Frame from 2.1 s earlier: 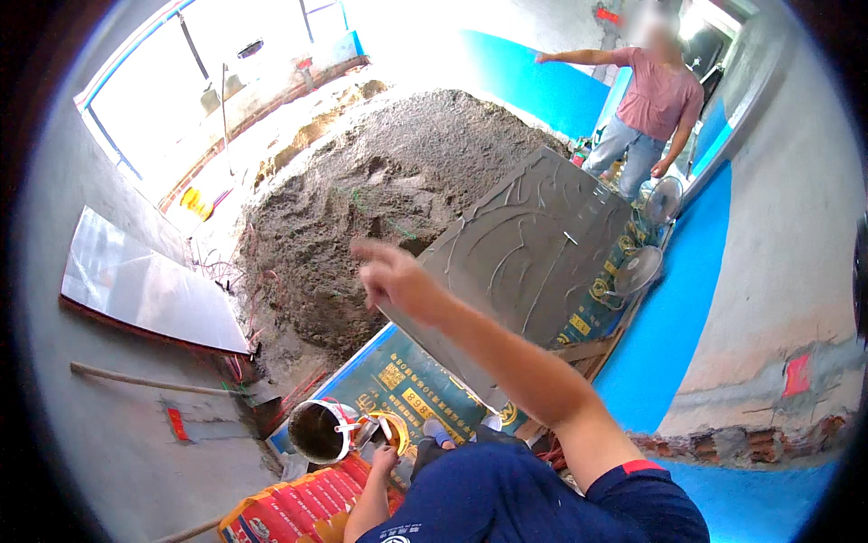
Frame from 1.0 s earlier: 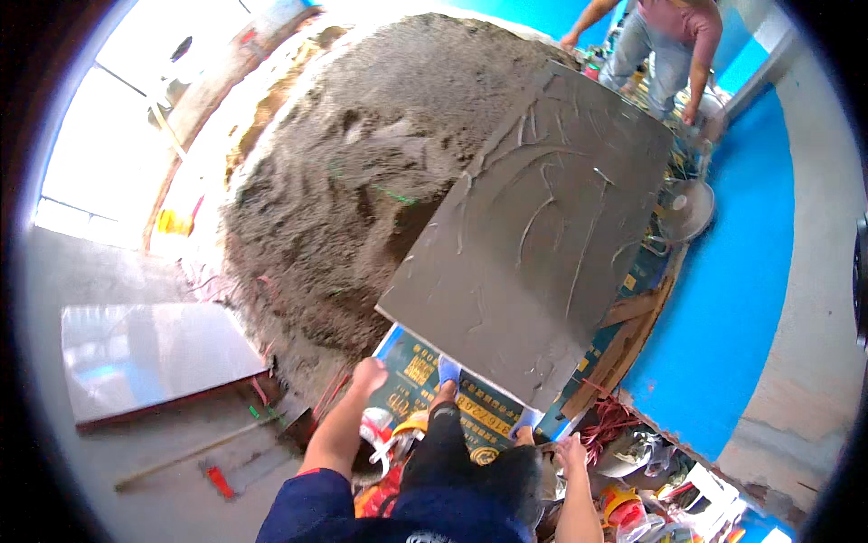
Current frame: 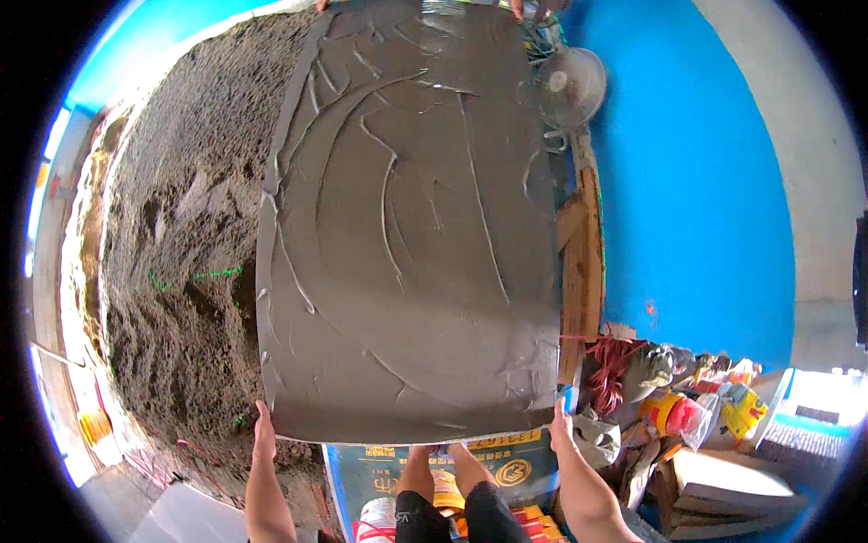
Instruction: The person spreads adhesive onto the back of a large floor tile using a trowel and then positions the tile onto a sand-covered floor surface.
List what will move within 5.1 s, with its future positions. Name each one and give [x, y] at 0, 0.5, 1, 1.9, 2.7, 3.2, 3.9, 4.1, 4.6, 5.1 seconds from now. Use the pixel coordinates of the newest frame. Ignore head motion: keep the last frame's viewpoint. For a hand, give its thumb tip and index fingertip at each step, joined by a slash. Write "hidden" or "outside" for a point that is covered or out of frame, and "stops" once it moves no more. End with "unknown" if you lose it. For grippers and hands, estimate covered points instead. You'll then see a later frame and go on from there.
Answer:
large white floor tile with adhesive-coated back: [411, 224] [392, 227] [373, 213] [275, 221] [325, 96] [437, 535] outside outside [834, 428] [685, 239]
left hand: [258, 401]/[276, 408] [254, 404]/[267, 406] [239, 401]/[251, 410] [131, 431]/[140, 438] unknown
right hand: [562, 399]/[552, 407] [559, 417]/[545, 428] [540, 410]/[534, 415] [430, 431]/[423, 439] [488, 414]/[472, 417] [530, 514]/[510, 512] outside outside outside outside

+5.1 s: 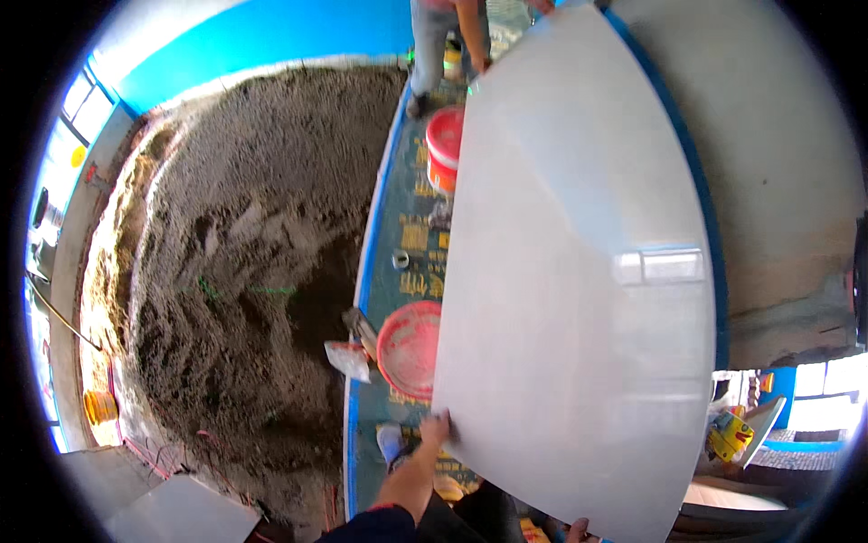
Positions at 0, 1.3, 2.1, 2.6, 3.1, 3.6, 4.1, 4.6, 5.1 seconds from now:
large white floor tile with adhesive-coated back: [576, 265] [480, 240] [490, 360] [448, 402] [406, 346] [339, 199] [300, 105] [260, 90] [242, 122]
left hand: [449, 411]/[436, 418] [352, 467]/[348, 479] [403, 540]/[399, 540] outside outside [453, 398]/[455, 401] [363, 306]/[372, 311] [265, 254]/[276, 264] [282, 257]/[290, 277]
right hand: [565, 522]/[578, 525] [601, 498]/[596, 488] [625, 492]/[618, 503] [598, 481]/[589, 484] [576, 390]/[567, 393] [491, 216]/[488, 232] [413, 94]/[420, 109] [364, 70]/[372, 84] [353, 85]/[359, 95]

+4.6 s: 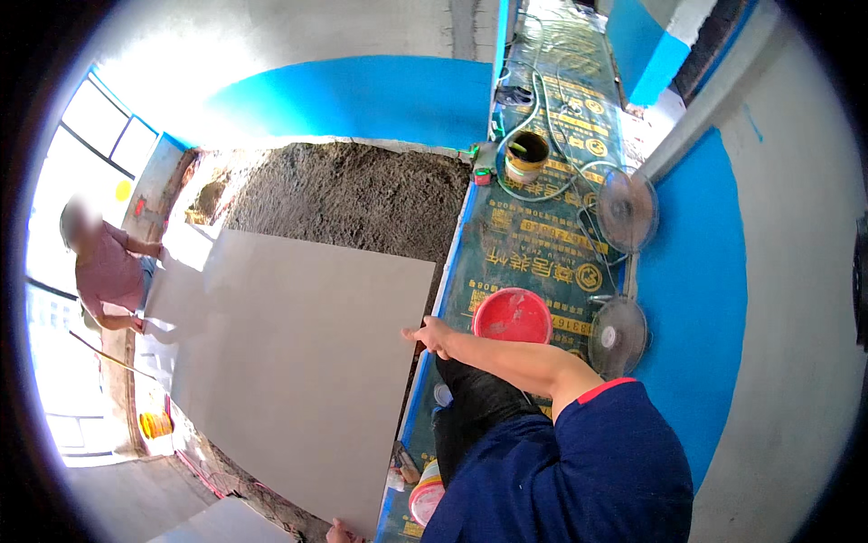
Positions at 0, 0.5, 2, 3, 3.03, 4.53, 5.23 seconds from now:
large white floor tile with adhesive-coated back: [292, 360] [282, 318] [392, 260] stops
left hand: [338, 520]/[346, 527] [344, 484]/[351, 491] [394, 361]/[398, 368] [386, 353]/[390, 360] [386, 352]/[391, 359] stops
right hand: [399, 330]/[412, 331] [396, 285]/[405, 288] [447, 242]/[455, 246] [442, 236]/[460, 238] [443, 236]/[460, 238] [449, 240]/[457, 244] [451, 241]/[458, 245]

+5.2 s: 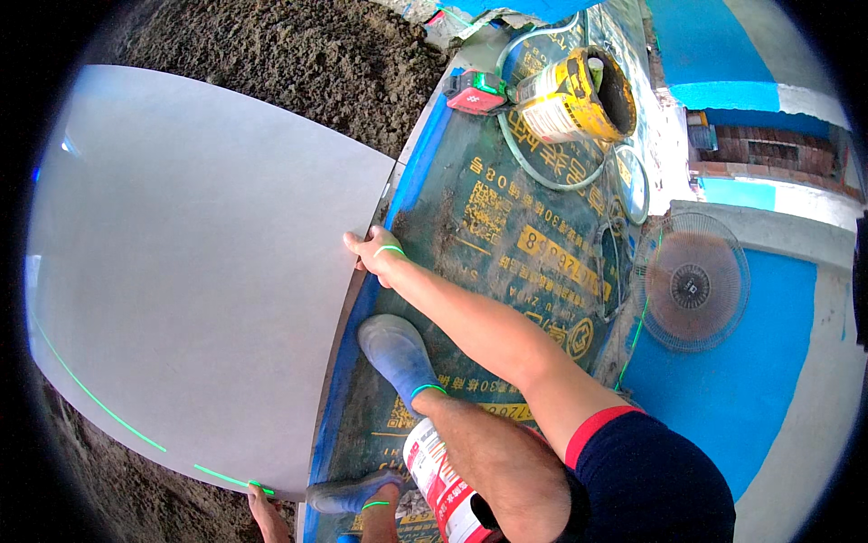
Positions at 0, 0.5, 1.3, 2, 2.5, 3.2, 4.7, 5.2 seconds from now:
large white floor tile with adhesive-coated back: [193, 271] [218, 289] [228, 334] [195, 399] [191, 382] [230, 385] [85, 389] [85, 389]
left hand: [247, 481]/[256, 480] [255, 475]/[264, 472] [256, 456]/[269, 456] [272, 444]/[276, 458] [282, 451]/[285, 461] [261, 416]/[225, 413] outside outside
right hand: [345, 237]/[360, 242] [367, 236]/[383, 235] [376, 191]/[392, 201] [367, 207]/[384, 212] [377, 148]/[392, 137] [360, 131]/[385, 110] [487, 237]/[473, 197] [443, 203]/[451, 180]

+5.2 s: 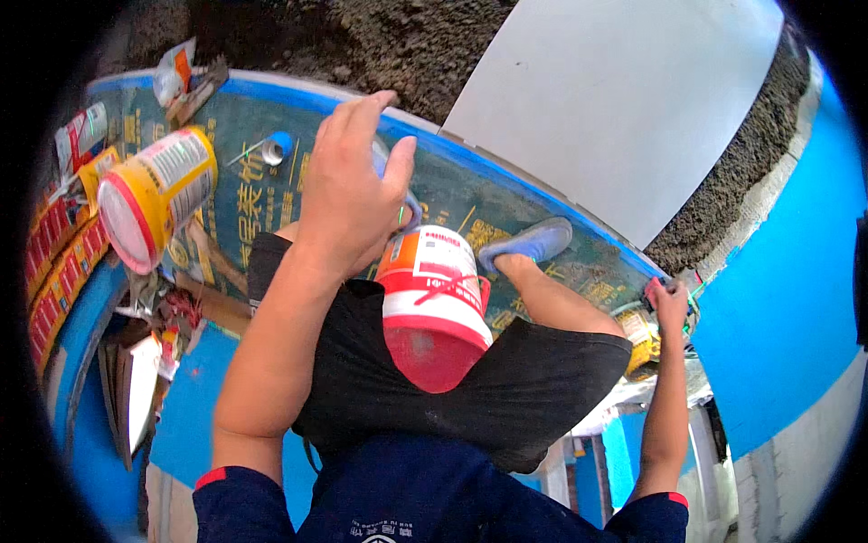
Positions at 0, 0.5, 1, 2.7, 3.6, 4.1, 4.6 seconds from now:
rectangular tile beater with white handle: hidden hidden [60, 208] [60, 208] [56, 208] hidden [72, 408]
left hand: [401, 154]/[387, 106] [371, 315]/[340, 262] [274, 431]/[269, 414] [57, 251]/[63, 249] [53, 210]/[56, 214] unknown
right hand: [653, 285]/[661, 290] [660, 351]/[658, 325] unknown

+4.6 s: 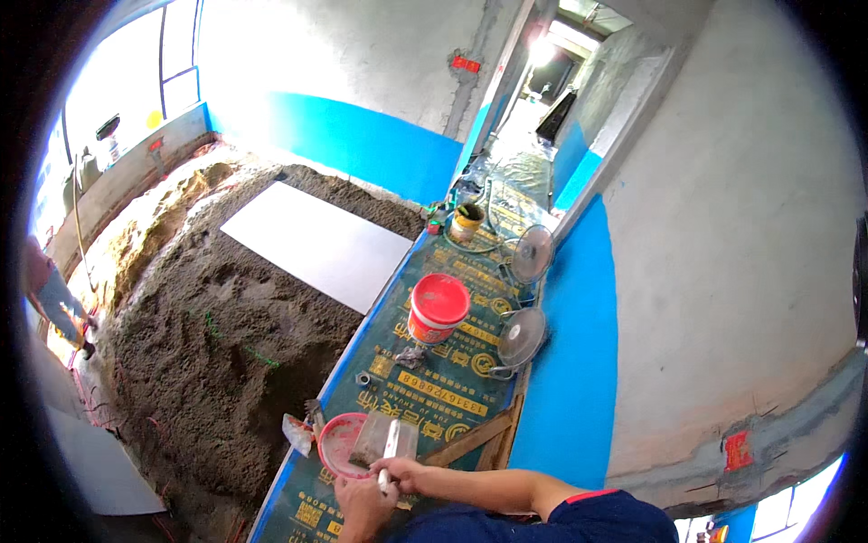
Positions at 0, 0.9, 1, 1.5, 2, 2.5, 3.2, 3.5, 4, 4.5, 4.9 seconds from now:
rectangular tile beater with white handle: [385, 443] [435, 290] [442, 297] stops
crumpled grey rag: [411, 356] [411, 356] [411, 356] [411, 356] [405, 354] [390, 366] [389, 325] [402, 309] [415, 313] [407, 297] [400, 271]
left hand: [387, 489]/[373, 493] [412, 513]/[422, 525] [423, 504]/[430, 519] [432, 374]/[429, 379] [411, 385]/[409, 391] [388, 374]/[391, 382] [380, 335]/[383, 330] [394, 315]/[400, 310] [385, 299]/[371, 304] [384, 277]/[382, 262] [350, 282]/[364, 250]
right hand: [364, 469]/[365, 474] [453, 308]/[456, 310] [468, 320]/[473, 323] [453, 380]/[457, 375] [419, 369]/[419, 367] [411, 364]/[406, 369] [397, 315]/[398, 325] [400, 307]/[395, 322] [407, 302]/[398, 316] [391, 287]/[380, 299] [397, 260]/[390, 274]

